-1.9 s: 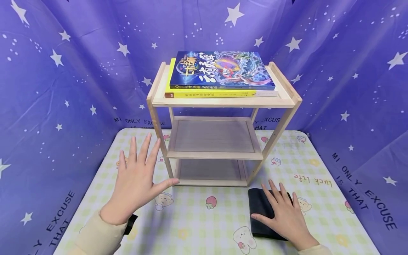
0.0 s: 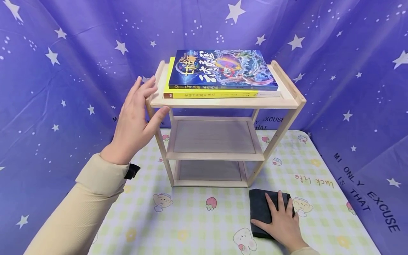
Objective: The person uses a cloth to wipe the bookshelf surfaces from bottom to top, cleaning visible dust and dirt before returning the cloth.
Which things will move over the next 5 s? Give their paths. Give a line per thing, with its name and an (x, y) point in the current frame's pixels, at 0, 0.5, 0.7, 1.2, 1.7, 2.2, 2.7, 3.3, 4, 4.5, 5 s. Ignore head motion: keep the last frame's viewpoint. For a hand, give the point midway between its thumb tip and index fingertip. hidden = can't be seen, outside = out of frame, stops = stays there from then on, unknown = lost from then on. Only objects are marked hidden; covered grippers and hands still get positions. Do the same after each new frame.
dark cleaning cloth: (272, 213) (272, 213) (271, 211) (270, 210) (266, 206) (254, 205) (246, 197) (242, 191) (237, 187) stops
right hand: (265, 208) (262, 208) (264, 207) (268, 205) (271, 200) (263, 198) (255, 189) (251, 181) (242, 173) (232, 180) (229, 187)

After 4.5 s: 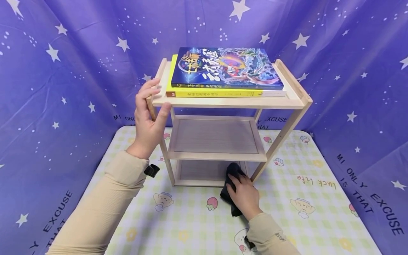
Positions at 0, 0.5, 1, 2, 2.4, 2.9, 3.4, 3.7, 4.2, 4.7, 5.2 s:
dark cleaning cloth: (235, 188) (236, 187) (237, 187) (233, 186) (227, 185) (222, 184) (217, 183) (213, 182) (210, 182) (206, 181) (204, 181)
right hand: (233, 180) (230, 187) (234, 185) (230, 185) (223, 186) (219, 186) (213, 186) (209, 185) (206, 185) (202, 185) (201, 185)

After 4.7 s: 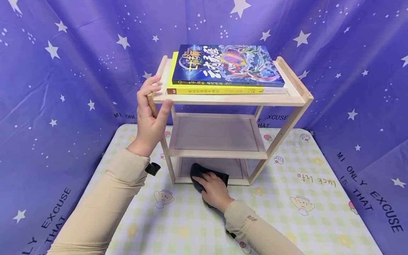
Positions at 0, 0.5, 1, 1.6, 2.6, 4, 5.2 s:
dark cleaning cloth: (207, 179) (204, 179) (202, 178) (205, 180) (220, 180) (237, 180) (237, 180)
right hand: (203, 183) (201, 183) (198, 183) (202, 183) (216, 182) (234, 180) (235, 180)

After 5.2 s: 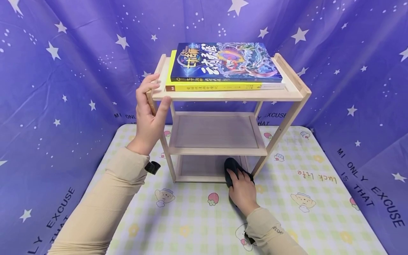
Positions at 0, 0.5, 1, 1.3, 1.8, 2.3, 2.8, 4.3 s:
dark cleaning cloth: (237, 178) (237, 178) (237, 178) (237, 179) (234, 179) (228, 178) (222, 178) (205, 179)
right hand: (235, 178) (235, 178) (235, 179) (235, 179) (231, 180) (225, 181) (220, 181) (202, 181)

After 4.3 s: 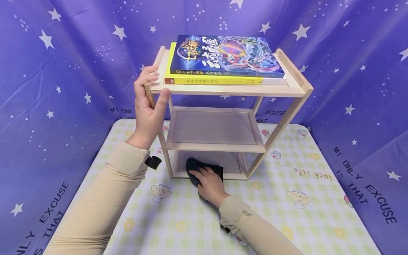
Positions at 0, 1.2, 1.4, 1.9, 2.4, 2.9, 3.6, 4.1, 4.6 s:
dark cleaning cloth: (203, 175) (192, 174) (190, 174) (190, 175) (191, 176) (199, 176) (207, 175) (211, 174) (220, 173)
right hand: (199, 177) (190, 173) (189, 174) (187, 178) (189, 179) (198, 178) (206, 177) (211, 176) (219, 174)

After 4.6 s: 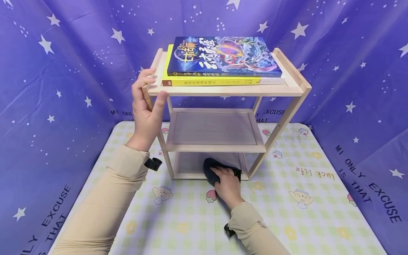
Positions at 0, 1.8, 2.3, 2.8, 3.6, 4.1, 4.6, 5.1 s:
dark cleaning cloth: (221, 174) (233, 171) (232, 174) (230, 176) (225, 178) (222, 177) (220, 175) (217, 175)
right hand: (220, 175) (235, 170) (233, 173) (233, 177) (226, 179) (226, 179) (228, 178) (225, 180)

